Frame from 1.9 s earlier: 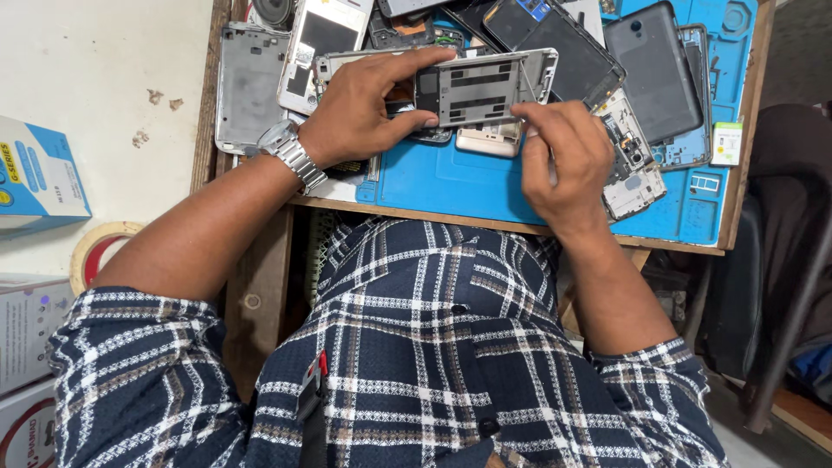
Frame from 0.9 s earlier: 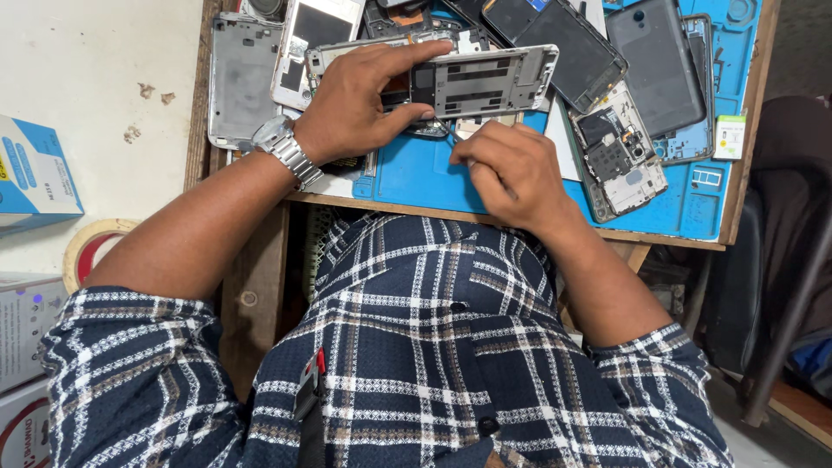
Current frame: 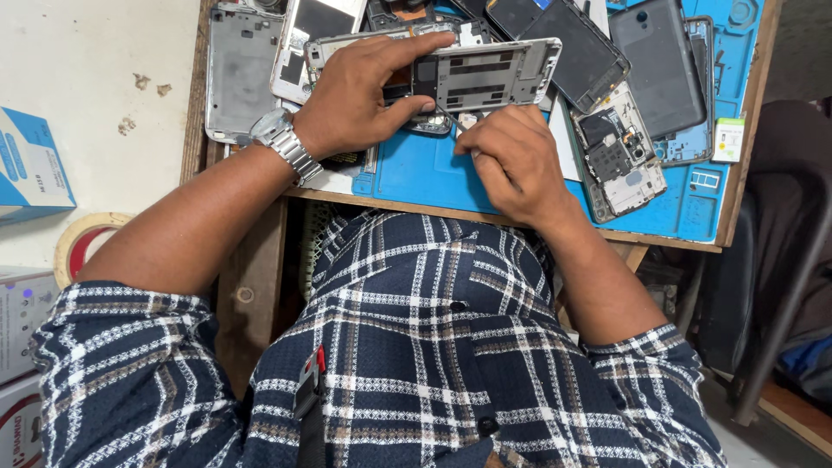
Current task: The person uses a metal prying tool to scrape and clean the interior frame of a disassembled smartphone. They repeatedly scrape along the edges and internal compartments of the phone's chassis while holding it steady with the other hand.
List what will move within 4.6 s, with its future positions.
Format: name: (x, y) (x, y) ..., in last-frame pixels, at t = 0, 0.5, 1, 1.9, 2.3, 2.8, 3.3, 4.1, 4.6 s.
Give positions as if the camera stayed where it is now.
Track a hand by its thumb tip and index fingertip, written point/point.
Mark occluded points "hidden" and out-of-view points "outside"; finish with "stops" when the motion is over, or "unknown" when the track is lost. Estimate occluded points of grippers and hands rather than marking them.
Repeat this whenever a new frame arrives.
gray smartphone chassis with black strips: (463, 79) (462, 80) (462, 83) (466, 80) (472, 81) (476, 75) (476, 72) (476, 67) (459, 69)
thin metal prying tool: (476, 143) (484, 134) (484, 125) (560, 137) (481, 127) hidden hidden hidden hidden
left hand: (432, 107)/(449, 33) (430, 109)/(448, 35) (431, 110)/(450, 38) (431, 108)/(452, 38) (433, 107)/(461, 40) (449, 104)/(468, 38) (443, 104)/(466, 38) (445, 110)/(457, 46) (417, 111)/(429, 49)
right hand: (482, 154)/(467, 153) (485, 140)/(468, 131) (478, 130)/(460, 110) (555, 129)/(531, 131) (490, 144)/(473, 137) (489, 148)/(481, 126) (483, 148)/(471, 128) (487, 126)/(481, 102) (494, 128)/(488, 98)

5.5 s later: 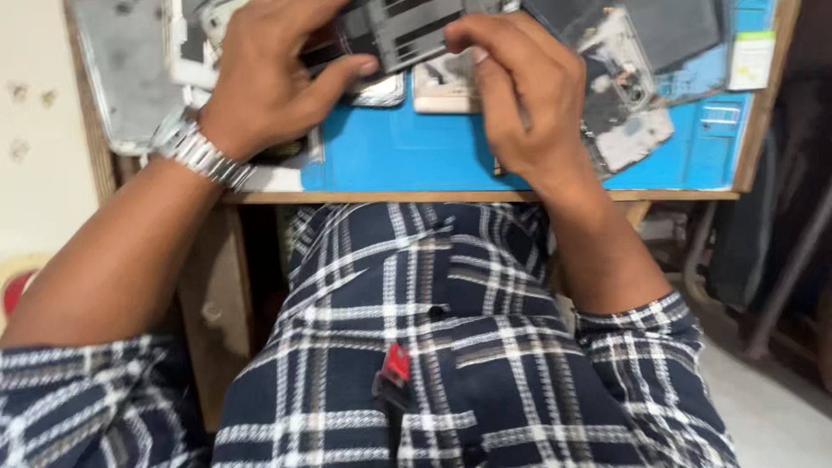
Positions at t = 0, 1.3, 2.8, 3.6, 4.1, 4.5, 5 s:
gray smartphone chassis with black strips: (410, 23) (351, 65) (347, 61) (357, 64) (325, 38) (318, 29) (347, 24)
thin metal prying tool: (478, 55) (460, 87) (365, 105) (380, 127) (457, 74) (464, 65) (423, 73)
left hand: (356, 68)/(339, 6) (302, 103)/(281, 75) (309, 102)/(288, 67) (308, 104)/(291, 78) (300, 87)/outside (294, 86)/outside (314, 79)/outside
right hand: (486, 63)/(455, 45) (460, 87)/(428, 95) (361, 106)/(346, 89) (388, 116)/(362, 113) (453, 54)/(414, 52) (455, 52)/(417, 49) (403, 95)/(357, 72)

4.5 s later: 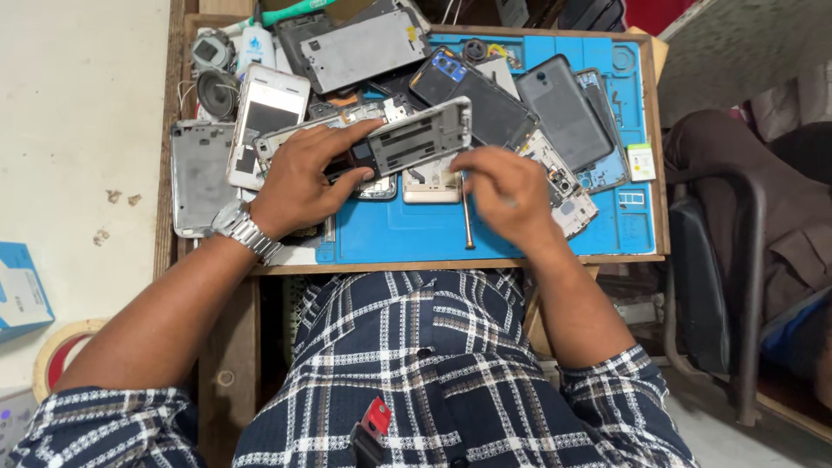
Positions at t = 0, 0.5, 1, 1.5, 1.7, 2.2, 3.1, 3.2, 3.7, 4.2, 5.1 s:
gray smartphone chassis with black strips: (394, 146) (413, 145) (423, 143) (402, 145) stops
thin metal prying tool: (486, 179) (458, 181) (431, 182) (415, 171) (476, 156) (464, 196) stops
left hand: (367, 178)/(378, 120) (383, 175)/(399, 119) (394, 173)/(406, 116) (374, 173)/(386, 114) stops
right hand: (481, 171)/(456, 166) (441, 194)/(415, 174) (456, 189)/(420, 175) (440, 186)/(402, 171) (481, 158)/(451, 137) (463, 190)/(452, 197) stops

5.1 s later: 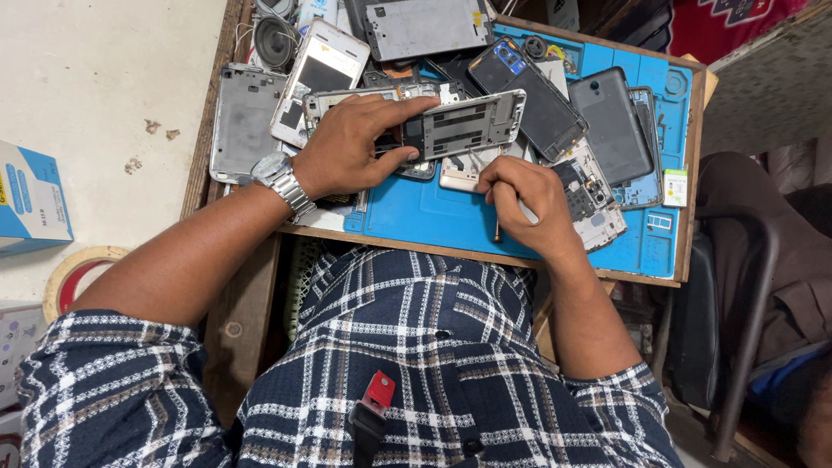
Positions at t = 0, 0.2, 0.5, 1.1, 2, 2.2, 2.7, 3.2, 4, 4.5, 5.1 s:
thin metal prying tool: (504, 189) (505, 188) (515, 179) (467, 156) (479, 192) (462, 196) (467, 182) (518, 186) (463, 196) (506, 179) (508, 187)
right hand: (505, 184)/(488, 189) (508, 180)/(487, 182) (520, 167)/(496, 164) (465, 164)/(453, 141) (467, 181)/(450, 175) (451, 184)/(431, 172) (462, 171)/(442, 158) (507, 166)/(491, 159) (449, 181)/(433, 177) (493, 154)/(476, 144) (502, 173)/(491, 178)

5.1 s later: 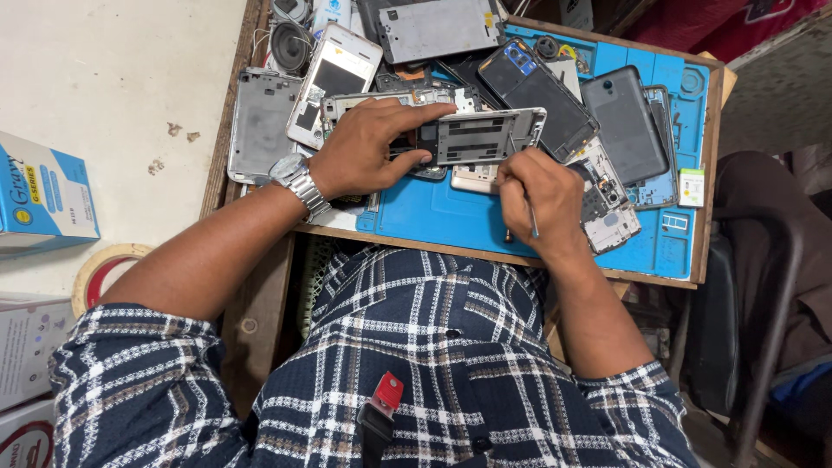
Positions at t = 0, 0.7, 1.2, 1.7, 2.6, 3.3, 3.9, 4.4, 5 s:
thin metal prying tool: (524, 189) (515, 183) (518, 167) (489, 170) (488, 167) (504, 187) (530, 167) (478, 182) (546, 174)
right hand: (519, 174)/(507, 179) (500, 164)/(504, 154) (505, 155)/(508, 129) (479, 162)/(475, 146) (479, 164)/(477, 149) (493, 175)/(479, 169) (513, 149)/(508, 141) (458, 180)/(453, 164) (522, 147)/(513, 153)

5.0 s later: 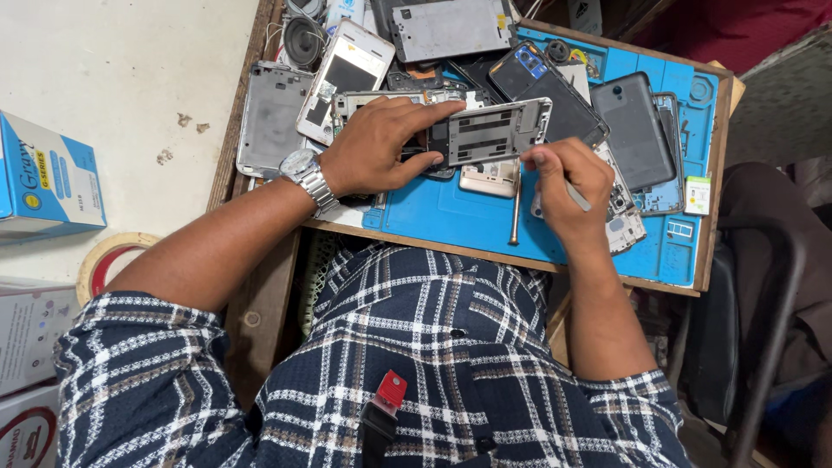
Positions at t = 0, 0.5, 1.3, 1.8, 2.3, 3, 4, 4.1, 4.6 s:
thin metal prying tool: (556, 177) (487, 160) (484, 158) (544, 169) (531, 193) (487, 188) (510, 198) (498, 199) (491, 197)
right hand: (533, 149)/(524, 155) (478, 168)/(472, 143) (477, 165)/(470, 141) (533, 153)/(528, 131) (518, 174)/(507, 165) (471, 177)/(460, 163) (495, 178)/(481, 172) (481, 182)/(467, 176) (472, 183)/(459, 175)

